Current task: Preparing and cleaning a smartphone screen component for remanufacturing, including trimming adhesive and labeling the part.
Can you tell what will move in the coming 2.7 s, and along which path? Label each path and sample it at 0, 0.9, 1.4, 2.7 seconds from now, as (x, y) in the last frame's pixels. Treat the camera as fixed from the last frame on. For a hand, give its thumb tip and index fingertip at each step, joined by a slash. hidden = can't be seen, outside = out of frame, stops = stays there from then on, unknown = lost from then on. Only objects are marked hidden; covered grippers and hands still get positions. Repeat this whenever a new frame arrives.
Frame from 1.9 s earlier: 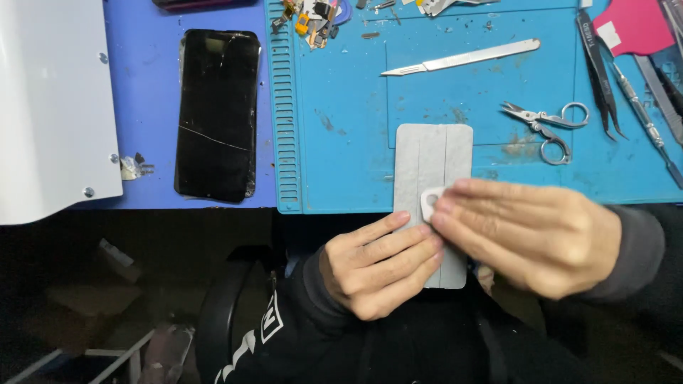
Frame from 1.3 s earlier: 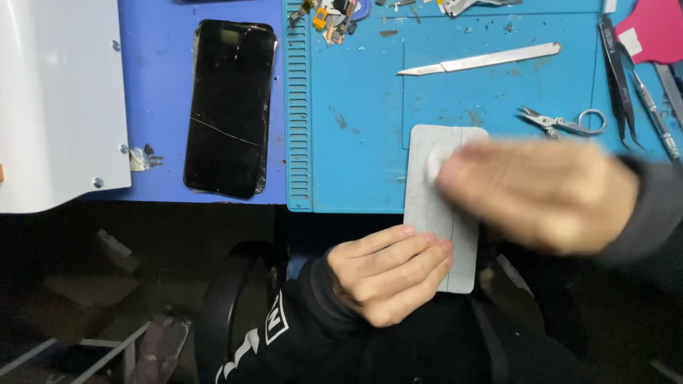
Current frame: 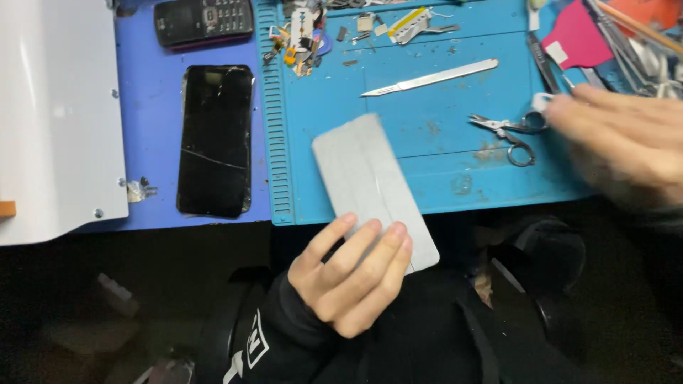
smartphone screen panel with taped front and copper back: (376, 197) (389, 175) (399, 198) (398, 176)
white plastic pry pick with holes: (545, 105) (519, 104) stops
orange ballpoint pen: (632, 23) outside (639, 144) (438, 150)
left hand: (395, 246)/(407, 246) (495, 211)/(445, 111) (448, 248)/(404, 182) (383, 235)/(398, 216)
right hand: (586, 129)/(567, 95) outside (608, 146)/(624, 119) (403, 166)/(418, 156)

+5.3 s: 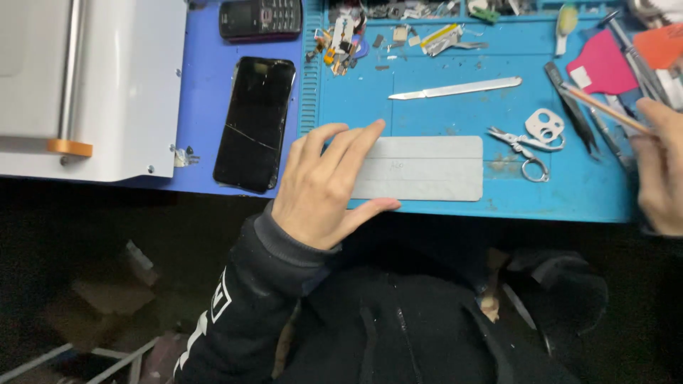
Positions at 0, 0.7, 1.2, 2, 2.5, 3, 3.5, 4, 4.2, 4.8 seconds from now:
smartphone screen panel with taped front and copper back: (411, 169) (406, 179) (404, 201) (269, 161) (145, 54) (296, 103) (396, 143) (363, 143) (345, 118) (320, 91)
orange ballpoint pen: (616, 113) (580, 134) (580, 134) hidden hidden hidden hidden hidden hidden hidden
left hand: (393, 201)/(373, 123) (392, 207)/(378, 143) (356, 191)/(369, 161) (177, 253)/(185, 246) outside (229, 208)/(257, 209) (329, 223)/(330, 237) (306, 240)/(311, 247) (271, 238)/(282, 237) (271, 239)/(278, 218)
right hand: (639, 137)/(645, 122) (505, 181)/(540, 113) (466, 238)/(461, 213) (344, 111)/(339, 91) (162, 38)/(145, 2) (340, 104)/(334, 56) (437, 151)/(434, 124) (411, 140)/(401, 108) (379, 118)/(380, 63) (349, 88)/(354, 24)

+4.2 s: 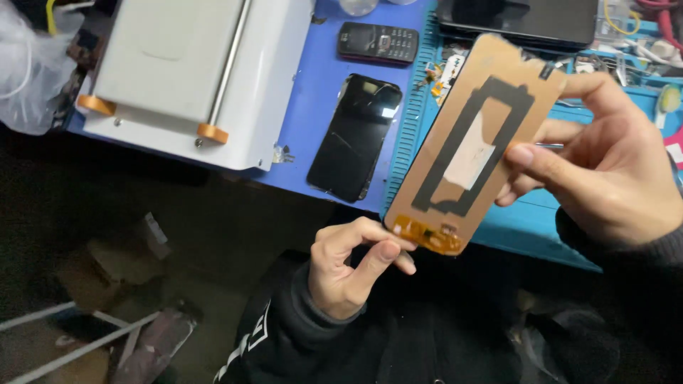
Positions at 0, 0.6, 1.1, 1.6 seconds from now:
smartphone screen panel with taped front and copper back: (475, 146) (455, 118) (456, 135) (454, 132)
left hand: (399, 244)/(403, 245) (406, 245)/(410, 226) (404, 222)/(411, 221) (342, 173)/(365, 184)
right hand: (518, 153)/(528, 104) (502, 121)/(510, 66) (510, 133)/(510, 84) (495, 163)/(516, 86)

